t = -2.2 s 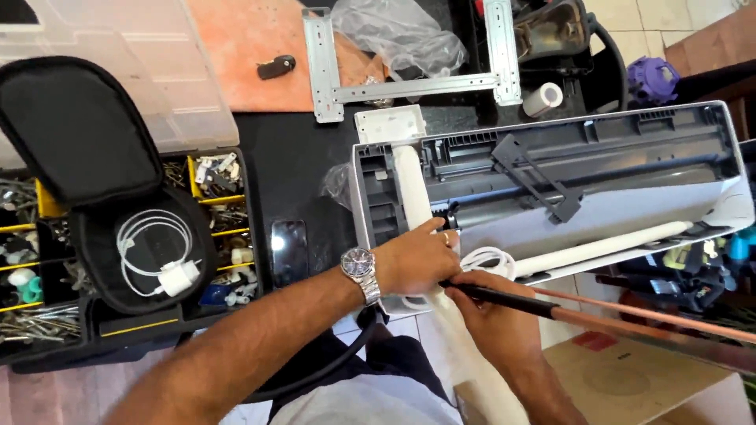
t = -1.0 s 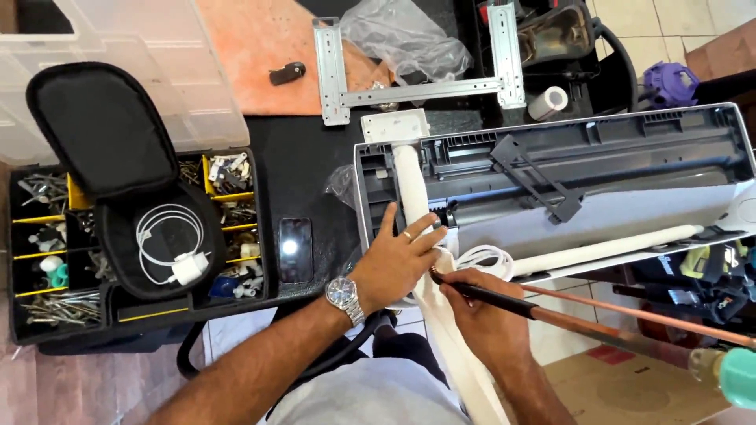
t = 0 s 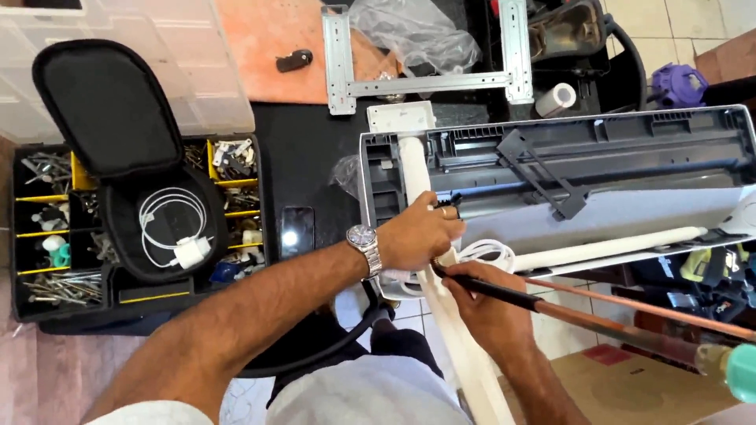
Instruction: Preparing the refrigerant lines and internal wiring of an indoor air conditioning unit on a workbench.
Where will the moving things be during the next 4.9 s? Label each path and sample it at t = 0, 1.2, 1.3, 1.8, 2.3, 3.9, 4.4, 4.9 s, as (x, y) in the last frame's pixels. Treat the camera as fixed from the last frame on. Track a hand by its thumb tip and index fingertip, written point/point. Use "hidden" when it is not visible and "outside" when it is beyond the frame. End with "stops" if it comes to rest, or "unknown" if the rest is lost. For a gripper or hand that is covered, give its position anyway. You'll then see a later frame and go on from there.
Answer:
thick copper pipe with black sleeve and green cap: (543, 307) (542, 309) (541, 305) (544, 302) (557, 294) (601, 299) (573, 290) (586, 293)
left hand: (435, 251)/(430, 259) (438, 253)/(437, 258) (445, 254)/(437, 263) (435, 249)/(425, 259) (440, 254)/(427, 264) (474, 285)/(459, 277) (474, 276)/(456, 275) (479, 280)/(468, 281)
right hand: (447, 282)/(448, 277) (446, 281)/(448, 277) (445, 281)/(448, 277) (447, 280)/(448, 272) (450, 281)/(450, 276) (476, 283)/(478, 277) unknown

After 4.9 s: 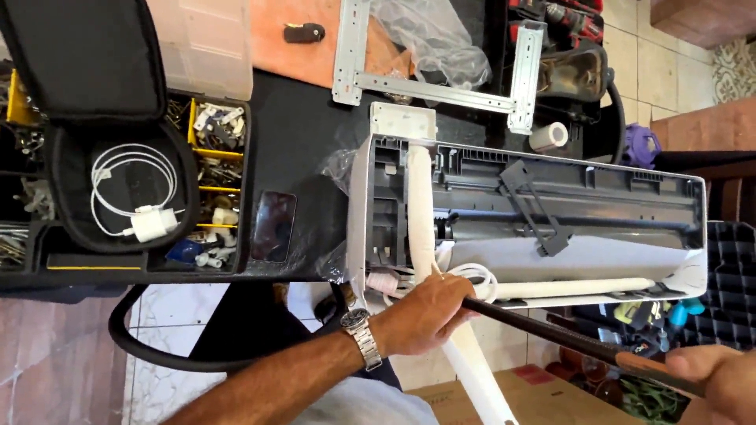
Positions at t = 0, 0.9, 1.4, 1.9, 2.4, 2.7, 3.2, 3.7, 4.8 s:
thick copper pipe with black sleeve and green cap: (585, 345) (619, 374) (622, 359) (645, 384) (648, 397) (648, 396) (646, 399) (646, 400) outside
left hand: (477, 312)/(465, 311) (513, 340)/(504, 328) (475, 328)/(479, 304) (433, 301)/(433, 302) (436, 289)/(414, 291) (437, 287)/(433, 286) (445, 276)/(428, 286) (445, 276)/(433, 278) (430, 284)/(414, 283)

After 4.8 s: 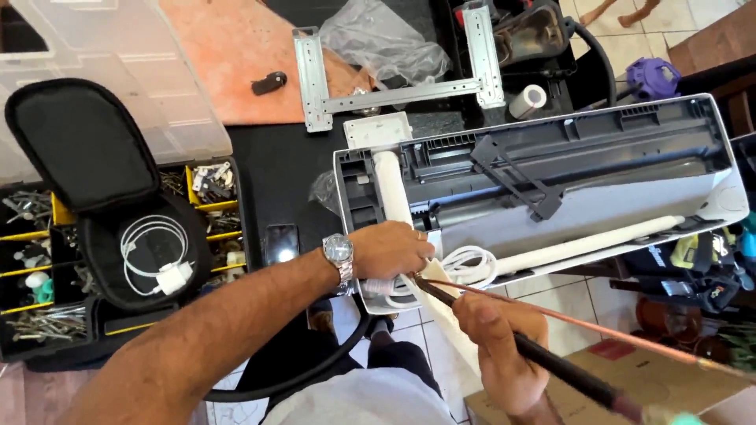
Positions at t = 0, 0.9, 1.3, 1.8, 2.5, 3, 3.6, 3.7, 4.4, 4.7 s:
thick copper pipe with black sleeve and green cap: (555, 366) (549, 330) (557, 320) (559, 326) (555, 321) (557, 327) (553, 316) (547, 311) (535, 309) (513, 311)
left hand: (416, 264)/(401, 266) (420, 270)/(418, 280) (419, 272)/(400, 281) (426, 263)/(418, 279) (430, 272)/(424, 283) (416, 256)/(397, 269) (420, 273)/(425, 272) (418, 267)/(420, 272) (418, 261)/(409, 271) (418, 279)/(420, 273)
right hand: (491, 303)/(495, 344) (475, 273)/(483, 320) (479, 271)/(494, 316) (466, 278)/(491, 315) (461, 280)/(485, 318) (465, 281)/(486, 315) (460, 271)/(482, 304) (458, 269)/(481, 303) (449, 271)/(469, 304) (444, 273)/(460, 305)

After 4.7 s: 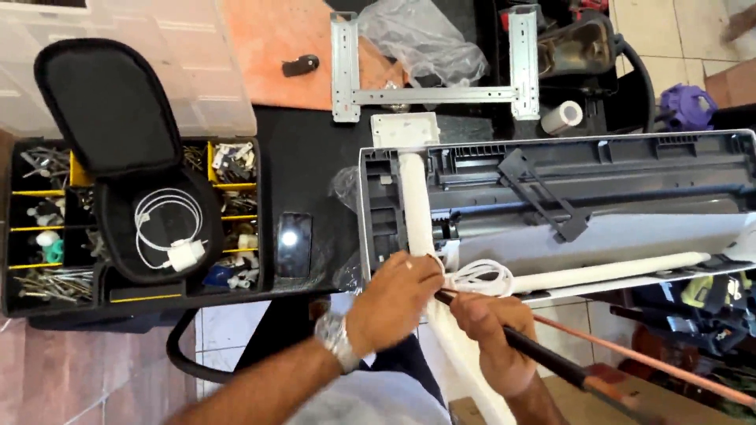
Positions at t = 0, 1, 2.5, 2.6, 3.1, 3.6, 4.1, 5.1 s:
thick copper pipe with black sleeve and green cap: (549, 360) (485, 337) (475, 328) (473, 327) (475, 338) (473, 339) (478, 348) (482, 343)
white foam insulation sleeve: (444, 325) (491, 323) (487, 309) (488, 310) (485, 316) stops
left hand: (436, 299)/(439, 293) (474, 309)/(478, 297) (476, 296)/(465, 267) (477, 301)/(465, 266) (471, 314)/(460, 283) (463, 308)/(454, 283) (467, 310)/(460, 286) (473, 305)/(467, 279)
right hand: (479, 309)/(489, 341) (557, 330)/(534, 337) (474, 265)/(463, 264) (473, 265)/(463, 265) (472, 271)/(462, 270) (473, 275)/(463, 274) (474, 280)/(462, 278) (475, 266)/(464, 267)

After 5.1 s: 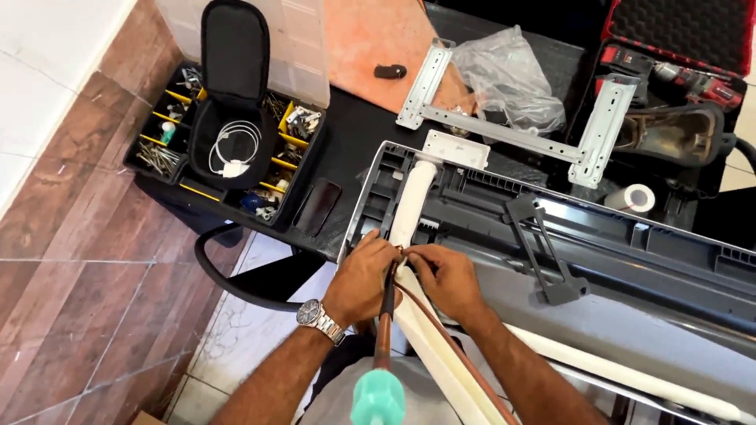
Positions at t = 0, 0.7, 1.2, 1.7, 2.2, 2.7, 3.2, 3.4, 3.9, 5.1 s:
thick copper pipe with black sleeve and green cap: (385, 321) (383, 319) (382, 322) (380, 327) (381, 334) (378, 333) (377, 322) (373, 321) (373, 312) (380, 321)
white foam insulation sleeve: (409, 309) (407, 309) (406, 311) (404, 309) (404, 307) (404, 306) (412, 306) (415, 300) (419, 307) (424, 306)
left hand: (395, 286)/(401, 262) (387, 286)/(402, 251) (390, 287)/(404, 253) (390, 289)/(400, 262) (389, 290)/(399, 267) (392, 291)/(402, 280) (401, 296)/(403, 289) (412, 289)/(404, 298) (422, 260)/(401, 303) (441, 273)/(408, 322)

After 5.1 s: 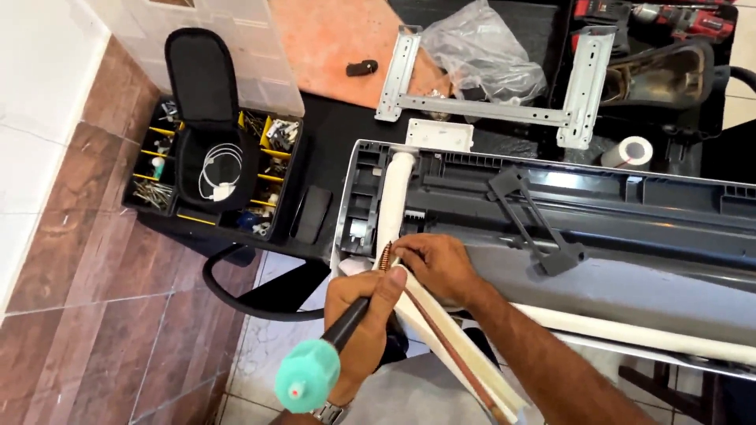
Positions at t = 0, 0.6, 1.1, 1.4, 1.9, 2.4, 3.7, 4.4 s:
thick copper pipe with black sleeve and green cap: (345, 325) (351, 315) (349, 321) (349, 319) (359, 316) (353, 300) (345, 319) (348, 320)
left hand: (400, 268)/(376, 322) (405, 267)/(376, 317) (403, 266)/(378, 319) (404, 267)/(376, 318) (404, 277)/(395, 288) (392, 257)/(387, 297) (407, 268)/(376, 315) (409, 270)/(375, 313)

